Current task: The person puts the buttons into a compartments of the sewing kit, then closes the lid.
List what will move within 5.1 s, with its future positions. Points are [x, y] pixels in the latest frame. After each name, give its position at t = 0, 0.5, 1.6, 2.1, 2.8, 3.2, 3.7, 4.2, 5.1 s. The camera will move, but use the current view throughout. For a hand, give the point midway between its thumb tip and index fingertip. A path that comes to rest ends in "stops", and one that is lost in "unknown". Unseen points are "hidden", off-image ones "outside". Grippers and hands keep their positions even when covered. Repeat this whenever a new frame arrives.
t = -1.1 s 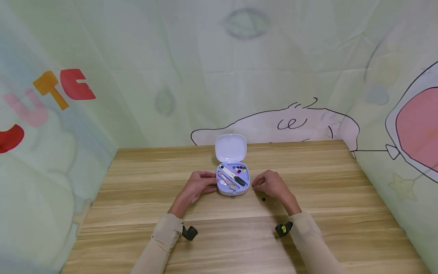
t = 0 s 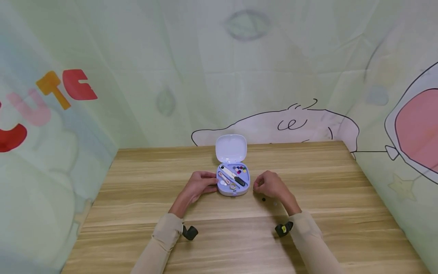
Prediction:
small pale teal button: [255, 190] [252, 185] [245, 168] [242, 164] hidden hidden hidden hidden hidden
right hand: [246, 188] [246, 181] [237, 166] [236, 163] [242, 163] [246, 166] [250, 175] [253, 186] [255, 199]

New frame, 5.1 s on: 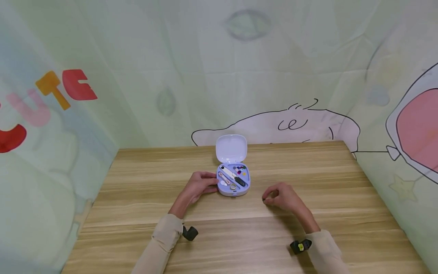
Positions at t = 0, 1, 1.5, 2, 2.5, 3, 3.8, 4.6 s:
small black button: [264, 200] [264, 203] [259, 193] [251, 181] [246, 172] [244, 166] hidden hidden
right hand: [255, 199] [255, 201] [251, 192] [243, 179] [237, 170] [235, 164] [243, 161] unknown

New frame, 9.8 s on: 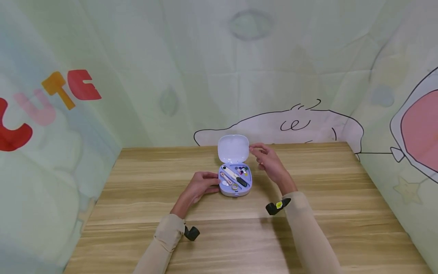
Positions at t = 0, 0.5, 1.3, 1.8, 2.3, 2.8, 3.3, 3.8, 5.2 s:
right hand: [242, 148] [243, 140] [239, 141] [240, 147] [241, 156] [242, 166] [242, 173] [242, 176] unknown

